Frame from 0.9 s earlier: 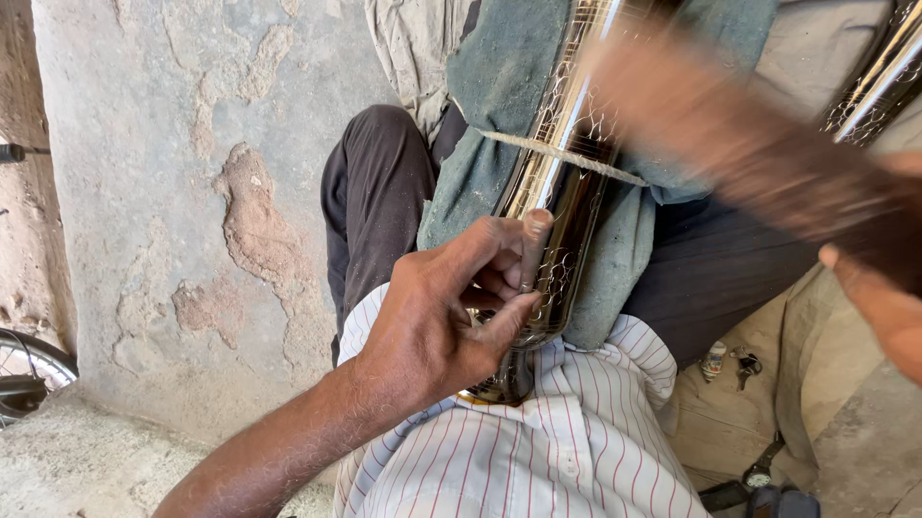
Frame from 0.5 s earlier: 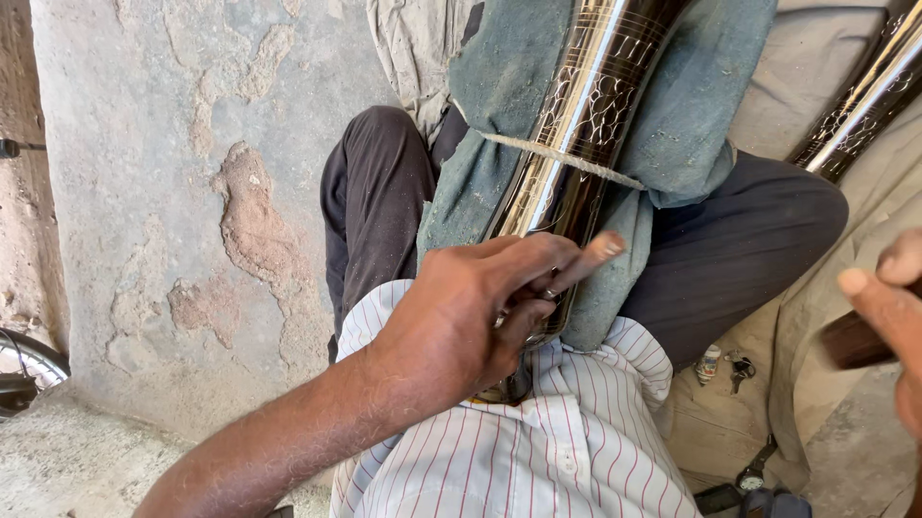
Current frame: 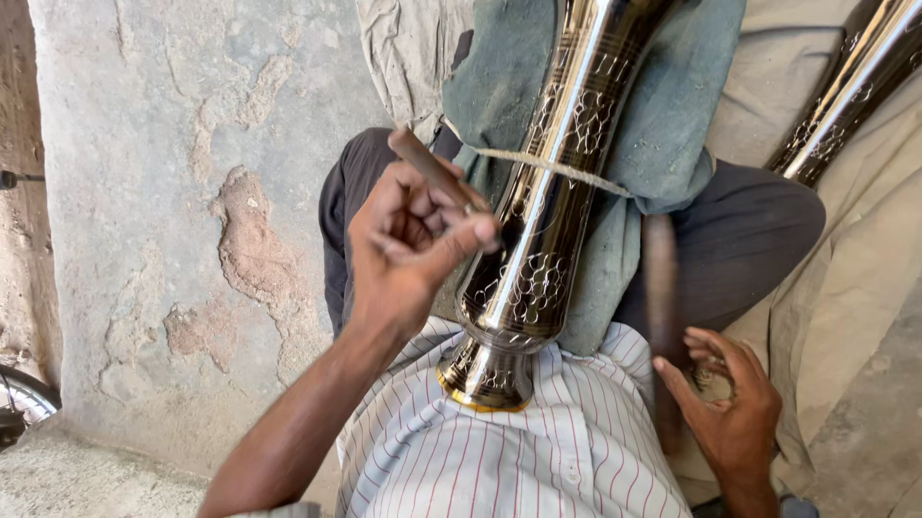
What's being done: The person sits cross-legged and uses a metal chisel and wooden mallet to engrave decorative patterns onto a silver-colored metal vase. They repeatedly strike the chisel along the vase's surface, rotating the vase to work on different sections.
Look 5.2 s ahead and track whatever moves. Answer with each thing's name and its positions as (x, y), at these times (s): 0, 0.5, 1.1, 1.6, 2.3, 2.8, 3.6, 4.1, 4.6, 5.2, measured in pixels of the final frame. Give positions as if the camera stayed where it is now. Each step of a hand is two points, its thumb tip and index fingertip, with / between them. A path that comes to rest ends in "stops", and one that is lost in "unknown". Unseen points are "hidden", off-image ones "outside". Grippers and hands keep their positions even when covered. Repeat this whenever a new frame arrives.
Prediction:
metal chisel: (439, 178) (435, 167) (532, 260) (559, 264) (616, 292) (620, 333) (621, 308) (582, 268) (534, 258) (455, 297)
wooden mallet stick: (663, 331) (635, 285) (637, 318) (805, 252) (732, 318) (718, 386) (800, 379) (817, 328) (825, 140) (732, 132)
left hand: (488, 226)/(461, 181) (463, 194)/(445, 158) (544, 295)/(550, 232) (547, 315)/(562, 257) (576, 305)/(614, 276) (581, 313)/(630, 308) (580, 294)/(634, 284) (548, 304)/(585, 253) (533, 306)/(539, 234) (505, 308)/(462, 261)
right hand: (663, 364)/(694, 329) (547, 358)/(585, 273) (611, 351)/(657, 284) (721, 346)/(746, 295) (734, 377)/(756, 344) (659, 404)/(688, 392) (700, 366)/(724, 347) (779, 311)/(789, 282) (803, 259)/(795, 221) (831, 207)/(815, 130)

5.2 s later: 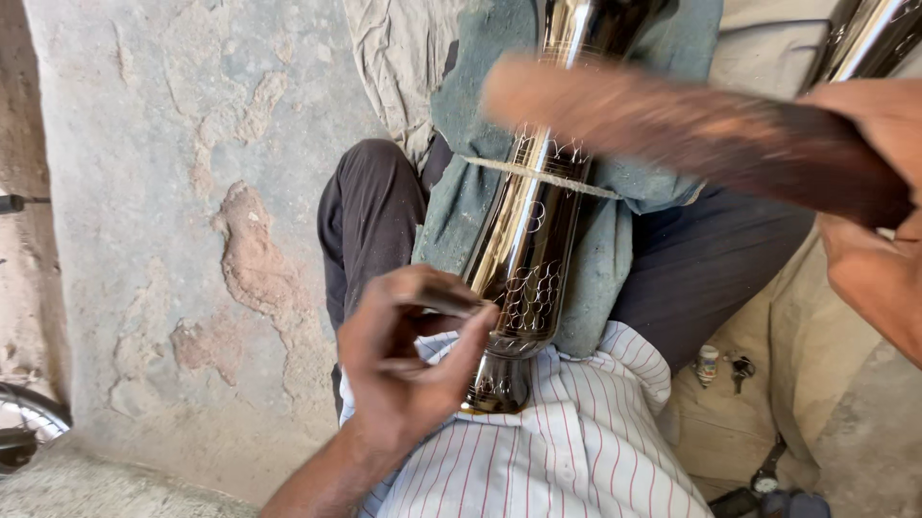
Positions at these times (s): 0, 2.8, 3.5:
metal chisel: (447, 301) hidden (462, 245)
wooden mallet stick: (699, 132) (702, 369) hidden
left hand: (496, 309)/(451, 265) outside (469, 251)/(466, 222)
right hand: (812, 199)/(792, 125) (638, 249)/(647, 235) (616, 232)/(558, 203)

